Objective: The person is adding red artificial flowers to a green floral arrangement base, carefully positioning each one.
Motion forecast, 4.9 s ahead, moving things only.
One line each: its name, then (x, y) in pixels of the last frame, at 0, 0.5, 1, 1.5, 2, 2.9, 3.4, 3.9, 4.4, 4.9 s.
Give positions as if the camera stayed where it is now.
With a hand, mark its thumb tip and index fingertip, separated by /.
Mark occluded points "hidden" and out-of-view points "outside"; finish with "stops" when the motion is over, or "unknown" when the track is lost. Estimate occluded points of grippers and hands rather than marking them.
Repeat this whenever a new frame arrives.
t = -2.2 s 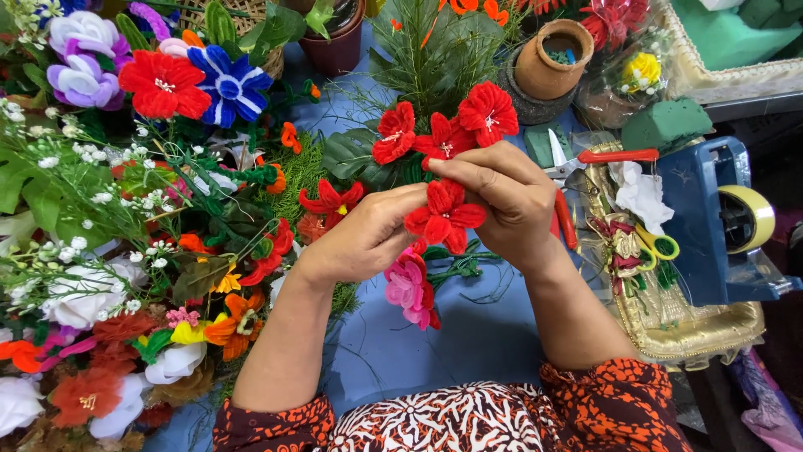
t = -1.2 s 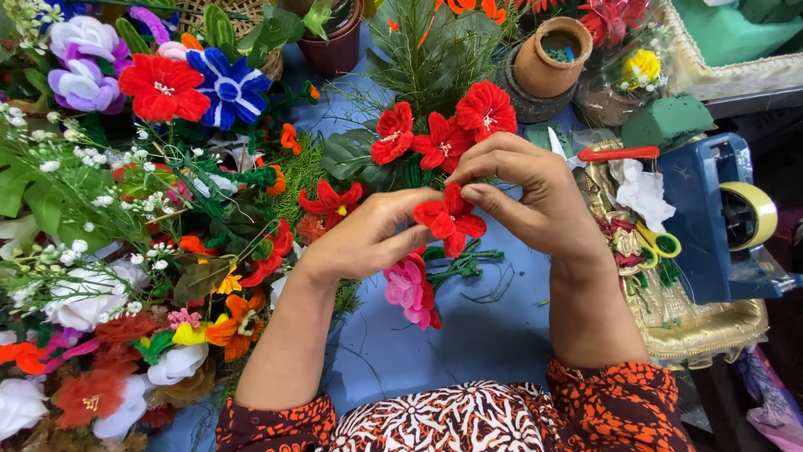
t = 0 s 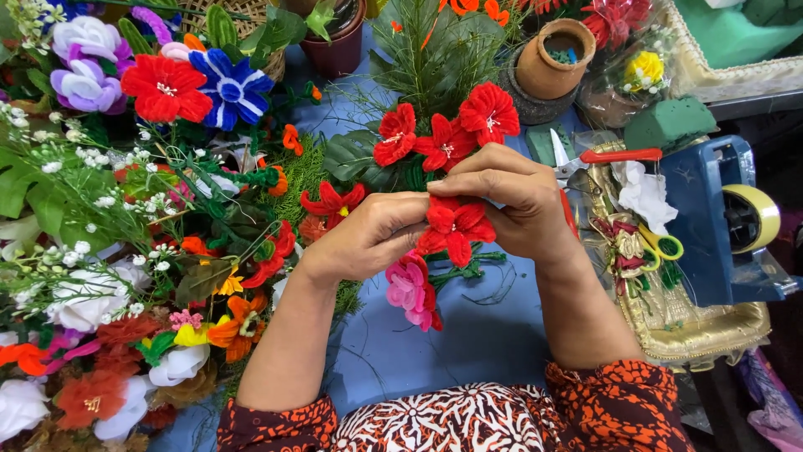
red pipe-cleaner flower: (455, 229) (453, 220) (424, 169) (440, 191) (437, 199) (424, 180) (428, 178) (431, 174) (428, 171) (443, 177)
left hand: (428, 226)/(457, 215) (436, 222)/(455, 212) (426, 185)/(427, 166) (437, 192)/(443, 190) (431, 209)/(440, 214) (424, 189)/(422, 188) (444, 188)/(430, 192) (424, 186)/(426, 178) (427, 178)/(427, 173) (446, 185)/(439, 179)
right hand: (443, 203)/(435, 188) (453, 175)/(442, 157) (458, 162)/(452, 135) (454, 167)/(438, 158) (467, 164)/(452, 134) (477, 163)/(448, 158) (462, 177)/(453, 188) (471, 171)/(453, 176) (470, 162)/(452, 162) (461, 159)/(446, 140)

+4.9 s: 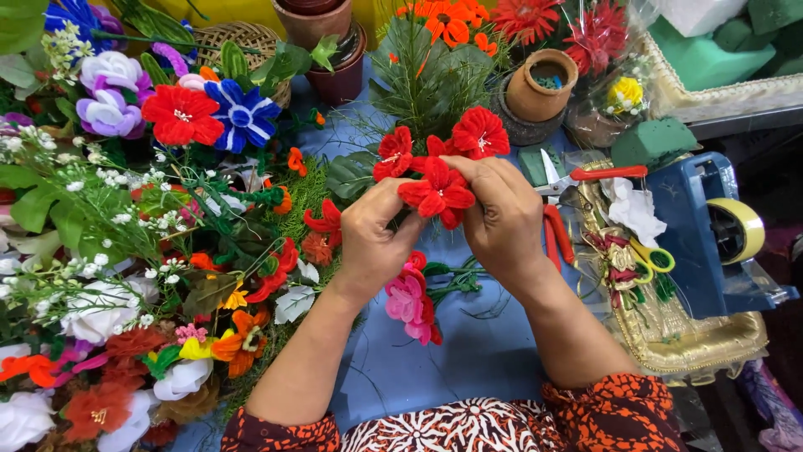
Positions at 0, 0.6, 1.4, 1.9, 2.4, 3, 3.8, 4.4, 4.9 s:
red pipe-cleaner flower: (438, 192) (431, 178) (441, 187) (443, 190) (441, 187) (436, 186) (433, 183) (411, 171) (438, 181)
left hand: (441, 200)/(435, 194) (430, 194)/(429, 189) (446, 198)/(446, 185) (448, 198)/(447, 202) (436, 197)/(435, 199) (430, 191)/(426, 201) (432, 198)/(423, 206) (420, 189)/(410, 188) (444, 202)/(436, 206)
right hand: (455, 175)/(440, 158) (476, 176)/(458, 131) (470, 178)/(460, 162) (472, 171)/(460, 165) (488, 163)/(467, 152) (463, 195)/(456, 192) (443, 196)/(437, 194) (454, 207)/(443, 189) (453, 192)/(448, 199)

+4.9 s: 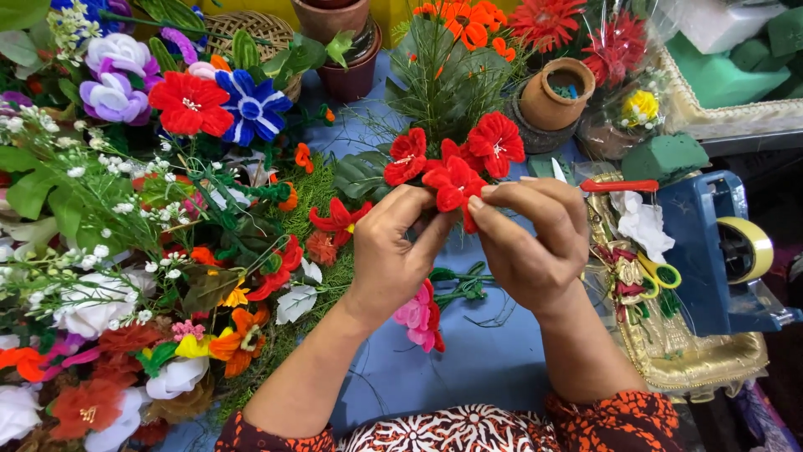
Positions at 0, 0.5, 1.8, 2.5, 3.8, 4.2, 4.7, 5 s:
red pipe-cleaner flower: (455, 187) (460, 188) (451, 204) (464, 217) (444, 182) (451, 193) (450, 193) (444, 189)
left hand: (460, 209)/(452, 212) (458, 209)/(458, 216) (447, 205)/(457, 190) (444, 214)/(474, 206) (444, 194)/(439, 186) (448, 196)/(446, 186) (450, 198)/(447, 187) (443, 196)/(441, 183)
right hand: (471, 199)/(467, 207) (469, 199)/(458, 208) (492, 190)/(481, 182) (507, 181)/(474, 175) (457, 208)/(454, 207) (476, 194)/(461, 199) stops

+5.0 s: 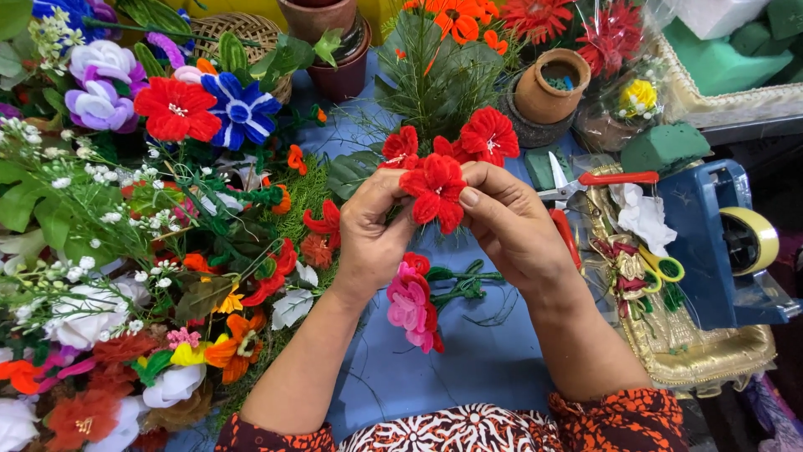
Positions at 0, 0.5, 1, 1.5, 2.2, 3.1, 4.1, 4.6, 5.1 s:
red pipe-cleaner flower: (435, 191) (452, 208) (454, 213) (451, 205) (436, 189) (449, 206) (440, 193) (434, 192) (429, 175)
left hand: (433, 198)/(431, 185) (437, 204)/(450, 195) (435, 206)/(454, 198) (439, 204)/(452, 194) (432, 192)/(430, 179) (441, 206)/(452, 194) (435, 195)/(440, 182) (432, 195)/(432, 177) (438, 195)/(431, 187)
right hand: (467, 195)/(454, 196) (481, 175)/(466, 169) (465, 186)/(460, 197) (475, 173)/(456, 180) (460, 181)/(447, 156) (462, 181)/(455, 182) (462, 183)/(442, 160) (459, 183)/(436, 154) (438, 201)/(428, 181)

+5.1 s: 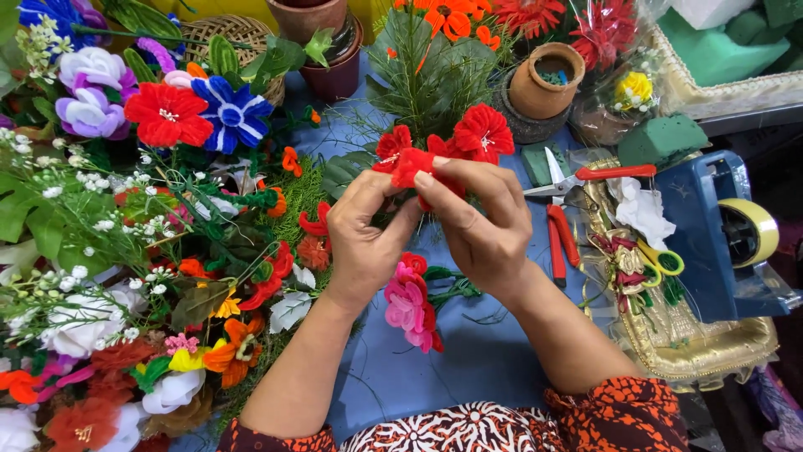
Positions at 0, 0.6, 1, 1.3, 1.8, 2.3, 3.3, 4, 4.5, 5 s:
red pipe-cleaner flower: (419, 173) (421, 175) (422, 177) (422, 177) (423, 179) (421, 181) (368, 160) (363, 160) (401, 246) (401, 236)
left hand: (429, 193)/(422, 185) (429, 193)/(420, 183) (433, 201)/(423, 196) (431, 201)/(422, 195) (442, 200)/(434, 191) (416, 190)/(425, 179) (362, 175)/(386, 164) (357, 173)/(368, 172) (378, 249)/(383, 252) (368, 244)/(370, 241)
right hand: (429, 199)/(418, 180) (441, 210)/(430, 174) (425, 208)/(432, 181) (424, 212)/(435, 181) (425, 223)/(434, 180) (476, 178)/(462, 145) (552, 129)/(537, 109) (528, 127)/(521, 113) (520, 142)/(515, 130) (516, 136)/(508, 127)

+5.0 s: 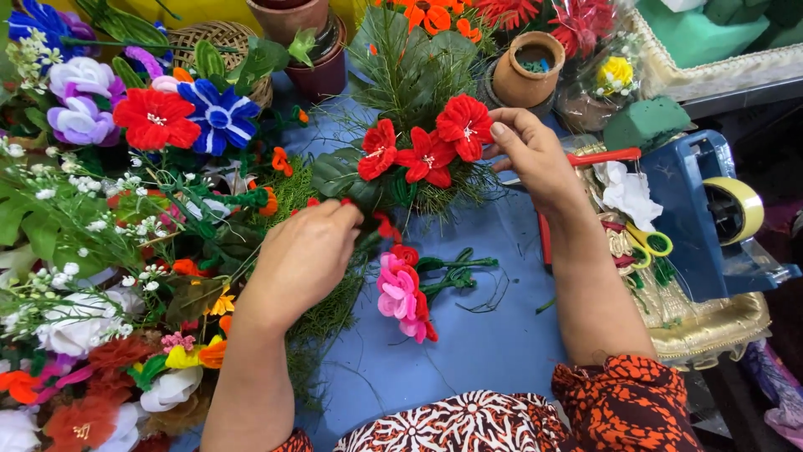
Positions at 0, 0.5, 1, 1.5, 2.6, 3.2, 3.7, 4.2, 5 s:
left hand: (354, 236)/(356, 233) (470, 179)/(469, 128) (456, 161)/(458, 135) (465, 163)/(458, 107) (459, 158)/(453, 104) (457, 157)/(450, 109) (436, 146)/(421, 100) (256, 131)/(240, 102) (285, 199)/(269, 178)
right hand: (496, 124)/(489, 116) (481, 137)/(478, 123) (477, 143)/(474, 127) (475, 139)/(478, 109) (472, 142)/(476, 97) (479, 130)/(475, 91) (483, 129)/(483, 95) (391, 307)/(370, 300) outside

